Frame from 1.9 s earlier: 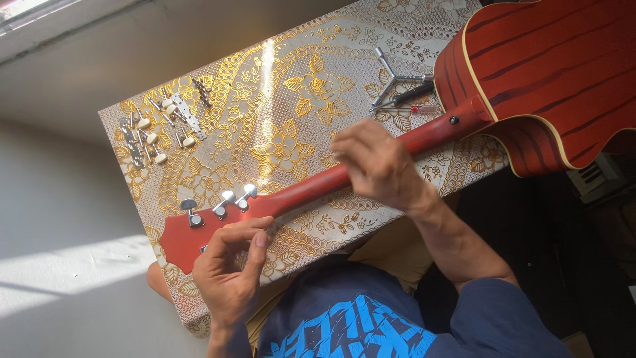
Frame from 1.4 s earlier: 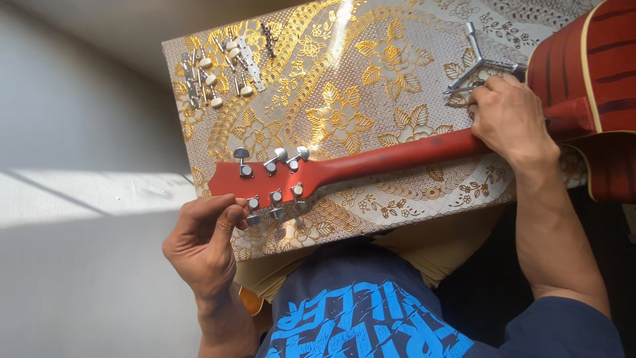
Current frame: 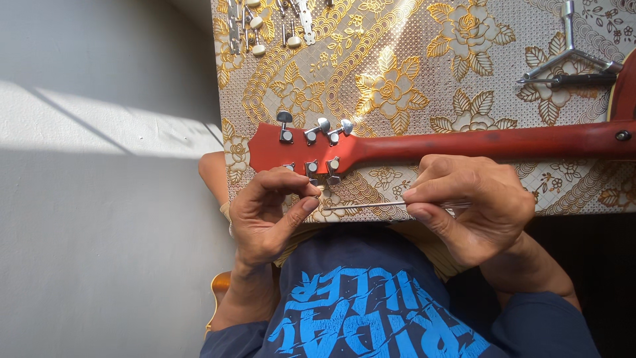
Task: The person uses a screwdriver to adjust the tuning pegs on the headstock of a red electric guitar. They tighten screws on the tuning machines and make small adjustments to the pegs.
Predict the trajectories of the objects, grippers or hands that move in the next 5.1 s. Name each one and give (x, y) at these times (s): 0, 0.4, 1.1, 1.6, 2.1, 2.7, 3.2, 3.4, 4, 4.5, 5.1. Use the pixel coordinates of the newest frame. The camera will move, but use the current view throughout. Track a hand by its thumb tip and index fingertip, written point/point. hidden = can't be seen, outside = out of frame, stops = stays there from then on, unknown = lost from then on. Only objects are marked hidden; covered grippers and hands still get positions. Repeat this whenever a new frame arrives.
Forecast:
small screwdriver with clear red handle: (399, 203) (387, 196) (366, 187) (373, 172) (375, 158) (351, 150) (338, 148) (334, 148) hidden hidden hidden
left hand: (314, 203)/(301, 181) (319, 206)/(306, 182) (312, 187)/(304, 174) (322, 178)/(315, 158) (319, 164)/(306, 155) (314, 164)/(314, 155) (314, 162)/(305, 157) (314, 162)/(305, 156) (314, 166)/(305, 158) stops
right hand: (409, 204)/(412, 197) (395, 196)/(402, 194) (374, 189)/(376, 185) (381, 175)/(386, 170) (382, 163)/(385, 159) (361, 159)/(363, 155) (349, 161)/(348, 155) (347, 159)/(346, 155) (341, 169)/(336, 166) (309, 172)/(324, 156) (334, 165)/(341, 166)

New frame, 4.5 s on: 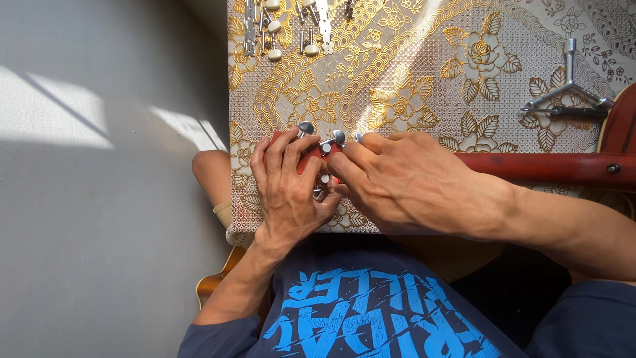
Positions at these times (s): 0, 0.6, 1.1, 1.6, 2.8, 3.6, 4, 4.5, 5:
right hand: (334, 186)/(348, 170) (357, 180)/(364, 181) (354, 182)/(361, 183) (351, 189)/(354, 184) (341, 197)/(366, 178) (359, 181)/(362, 173) (339, 201)/(374, 182) (350, 186)/(370, 172) (354, 186)/(358, 185)

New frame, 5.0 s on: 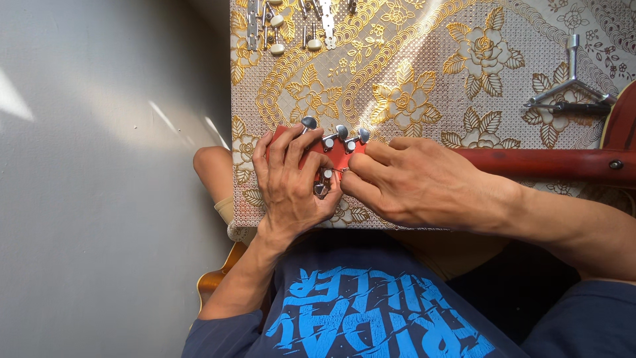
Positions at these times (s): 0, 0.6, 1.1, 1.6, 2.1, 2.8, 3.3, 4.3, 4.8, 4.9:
right hand: (359, 180)/(362, 179) (361, 181)/(358, 175) (355, 183)/(358, 182) (359, 178)/(351, 165) (360, 187)/(355, 177) (366, 176)/(360, 167) (358, 188)/(359, 182) (355, 181)/(354, 167) (336, 179)/(312, 184) (341, 181)/(324, 191)

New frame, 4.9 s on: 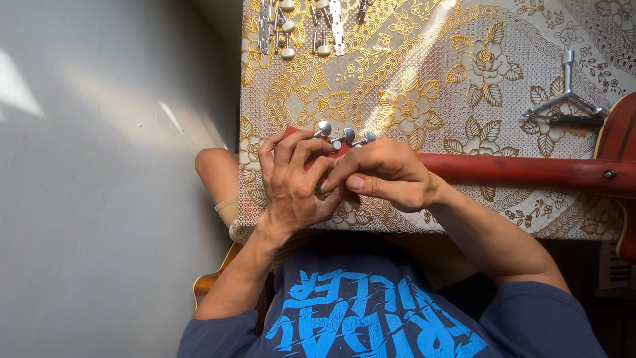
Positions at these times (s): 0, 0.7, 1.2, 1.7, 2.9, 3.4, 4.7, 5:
left hand: (338, 175)/(333, 169) (353, 181)/(329, 168) (348, 161)/(334, 167) (340, 165)/(335, 167) (343, 171)/(333, 169) stops
right hand: (352, 180)/(334, 190) (330, 203)/(378, 195) (343, 171)/(382, 190) (360, 152)/(377, 190) (344, 203)/(397, 180) (343, 200)/(394, 194) (343, 185)/(379, 212) (363, 232)/(408, 186)

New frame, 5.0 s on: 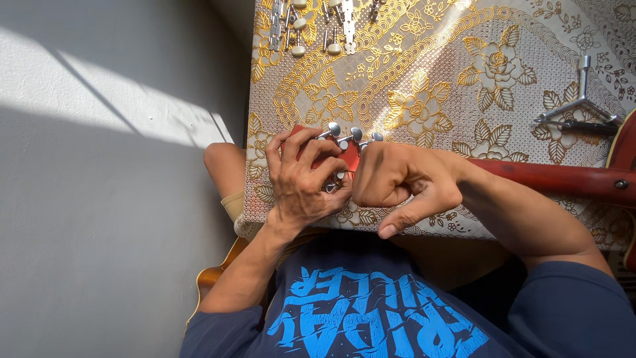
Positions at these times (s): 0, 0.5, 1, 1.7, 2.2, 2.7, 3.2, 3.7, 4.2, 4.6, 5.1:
small screwdriver with clear red handle: (351, 172) hidden hidden (351, 167) (350, 166) (397, 169) (441, 171) (438, 172) (435, 173) (422, 175) (421, 175)
left hand: (346, 171)/(342, 171) (347, 172)/(339, 172) (348, 172)/(339, 172) (347, 172)/(340, 172) (348, 171)/(341, 171) (349, 171)/(340, 171) (351, 174)/(352, 171) (372, 175)/(362, 171) (370, 173)/(365, 168) stops
right hand: (365, 236)/(413, 191) (344, 197)/(398, 188) (350, 187)/(395, 198) (353, 182)/(390, 206) (359, 171)/(389, 205) (361, 167)/(400, 192) (461, 169)/(449, 165) (431, 190)/(427, 181) (441, 183)/(458, 172) (431, 185)/(445, 176) (430, 184)/(441, 177)

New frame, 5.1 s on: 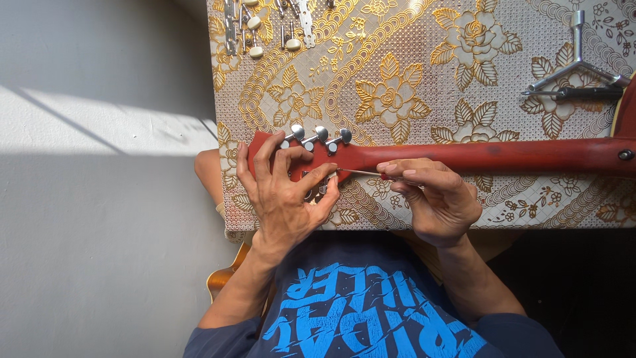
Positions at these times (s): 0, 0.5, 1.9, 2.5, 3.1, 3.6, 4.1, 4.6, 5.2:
small screwdriver with clear red handle: (381, 175) (374, 176) (369, 179) (365, 177) (349, 178) stops
right hand: (392, 183)/(401, 175) (382, 186)/(392, 177) (386, 190)/(387, 181) (397, 186)/(377, 188) (356, 185)/(350, 173) (362, 183)/(357, 181) (357, 192)/(356, 184) (352, 186)/(352, 185) (357, 184)/(364, 181)

